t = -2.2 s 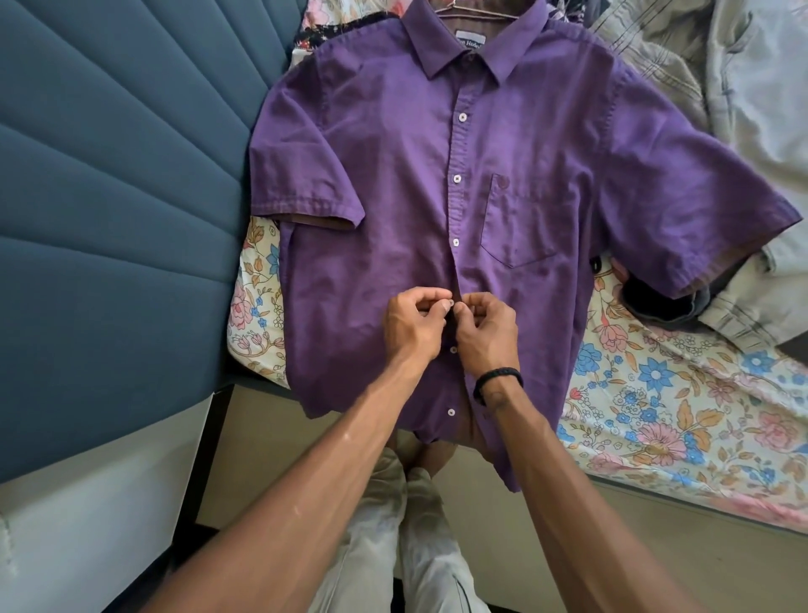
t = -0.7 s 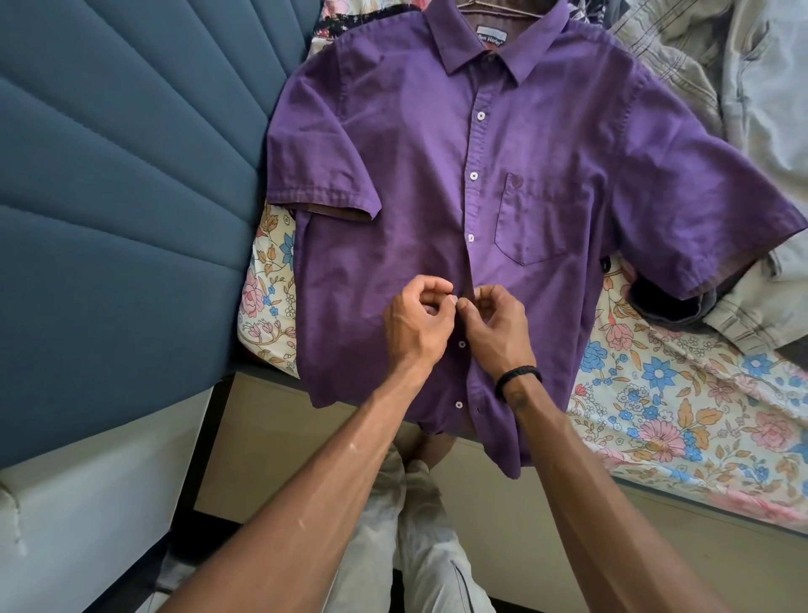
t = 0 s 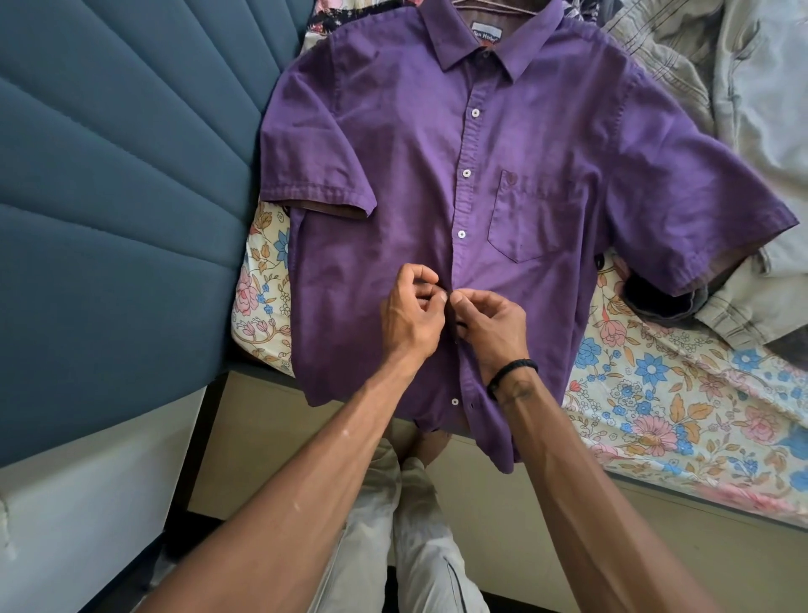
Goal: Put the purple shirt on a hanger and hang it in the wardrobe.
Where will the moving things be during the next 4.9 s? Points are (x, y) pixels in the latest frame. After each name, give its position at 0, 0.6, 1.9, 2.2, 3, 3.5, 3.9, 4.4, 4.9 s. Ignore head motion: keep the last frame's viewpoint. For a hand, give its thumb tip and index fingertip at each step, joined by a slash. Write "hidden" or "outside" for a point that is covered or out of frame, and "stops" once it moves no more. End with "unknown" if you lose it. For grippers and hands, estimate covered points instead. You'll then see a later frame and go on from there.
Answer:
left hand: (439, 296)/(433, 283) (444, 279)/(438, 262) (440, 330)/(437, 329) (450, 349)/(448, 335) (452, 350)/(455, 347) (448, 354)/(454, 351) (453, 355)/(457, 350) (451, 343)/(453, 338) (447, 339)/(450, 337)
right hand: (454, 297)/(453, 300) (452, 294)/(453, 290) (464, 348)/(460, 352) (467, 345)/(464, 362) (464, 353)/(465, 359) (462, 361)/(459, 362) (466, 361)/(463, 362) (460, 363)/(460, 364) (457, 362)/(453, 356)

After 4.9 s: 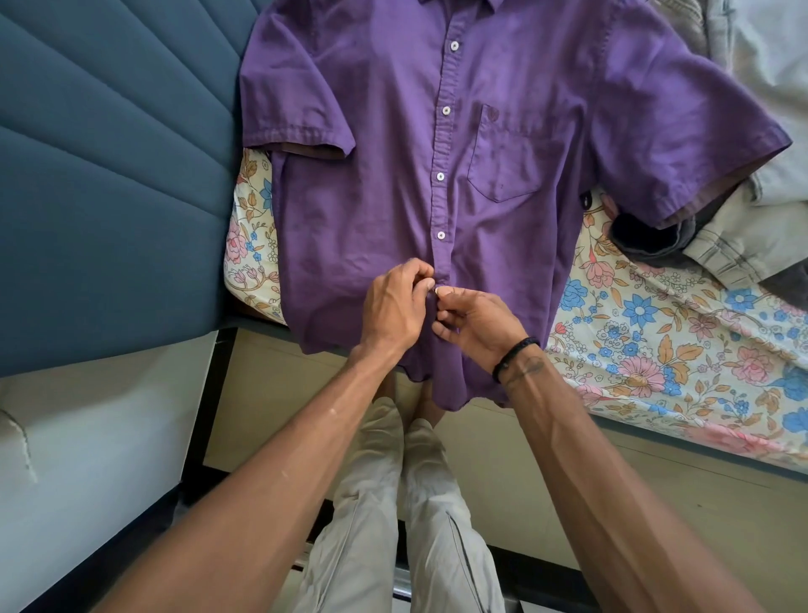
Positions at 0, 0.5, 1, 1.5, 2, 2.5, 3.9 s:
left hand: (427, 278)/(430, 276) (434, 335)/(450, 338) (426, 346)/(430, 334) (441, 361)/(436, 354) (431, 362)/(431, 364) (444, 349)/(437, 359) outside
right hand: (437, 300)/(432, 293) (431, 352)/(454, 342) (472, 352)/(469, 352) (453, 361)/(451, 371) (444, 367)/(435, 372) (440, 360)/(440, 364) outside

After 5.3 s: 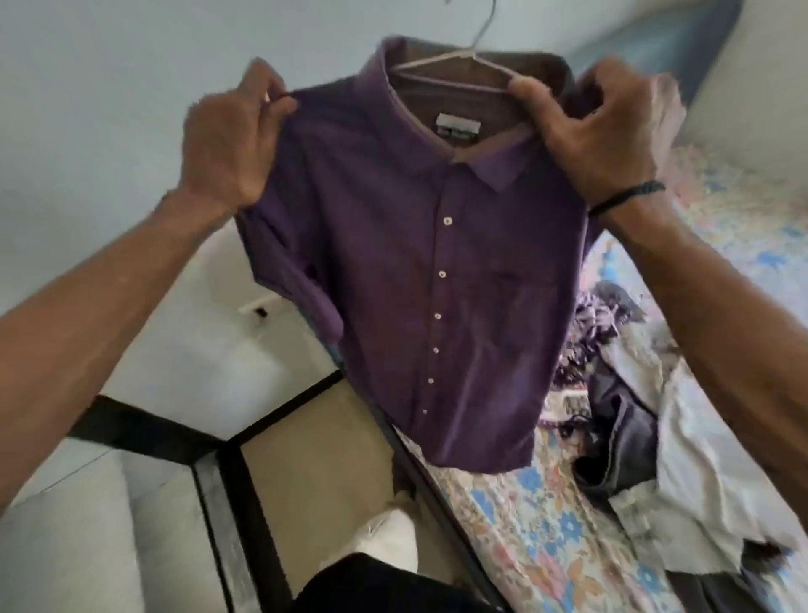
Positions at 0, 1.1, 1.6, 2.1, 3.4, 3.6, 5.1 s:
purple short-sleeved shirt: (439, 284) outside hidden hidden hidden hidden hidden

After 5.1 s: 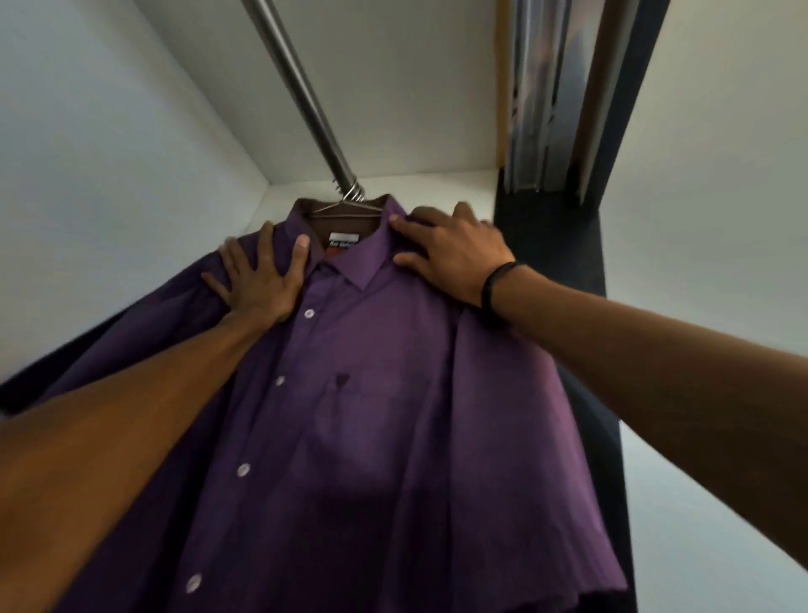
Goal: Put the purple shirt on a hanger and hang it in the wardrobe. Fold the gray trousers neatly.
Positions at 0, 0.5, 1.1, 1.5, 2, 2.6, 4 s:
purple short-sleeved shirt: (322, 430) (265, 542) outside outside outside hidden hidden
left hand: (304, 245)/(266, 227) (240, 491)/(242, 449) outside/(345, 540) outside unknown
right hand: (396, 254)/(395, 216) (396, 529)/(513, 444) outside/(437, 595) outside unknown

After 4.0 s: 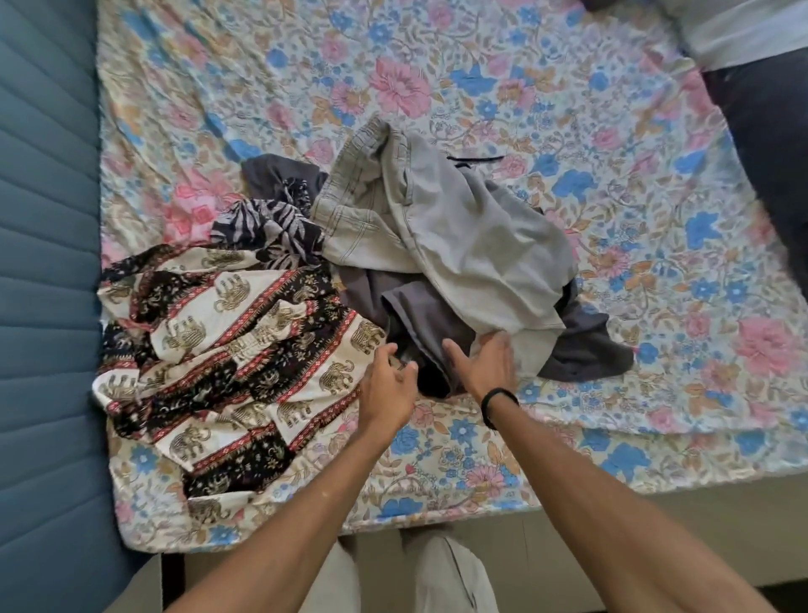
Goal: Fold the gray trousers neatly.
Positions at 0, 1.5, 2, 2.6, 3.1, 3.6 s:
light gray trousers: (461, 246) (492, 350) outside hidden hidden hidden
left hand: (412, 358)/(399, 343) (398, 366)/(341, 300) unknown
right hand: (450, 344)/(490, 343) (404, 326)/(404, 303) unknown

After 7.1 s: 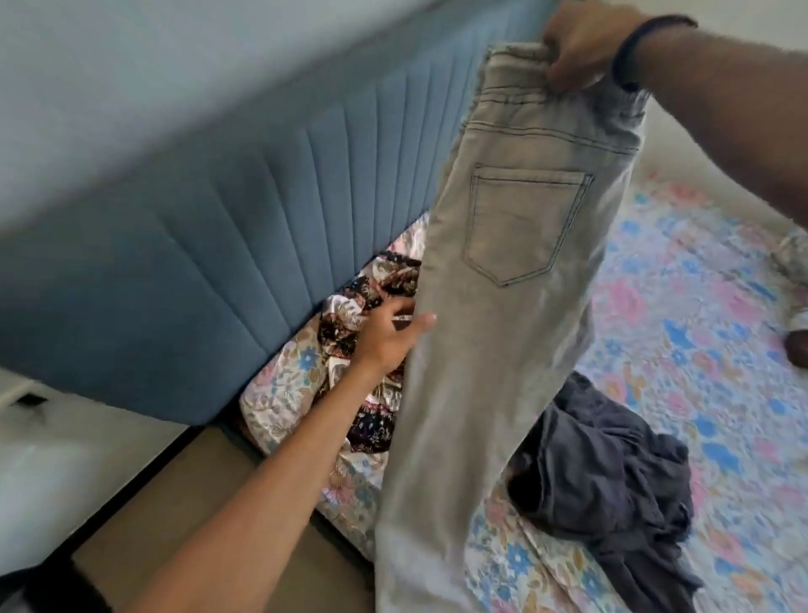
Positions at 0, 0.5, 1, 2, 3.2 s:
light gray trousers: hidden (457, 352) (455, 379) (448, 370) (408, 476)

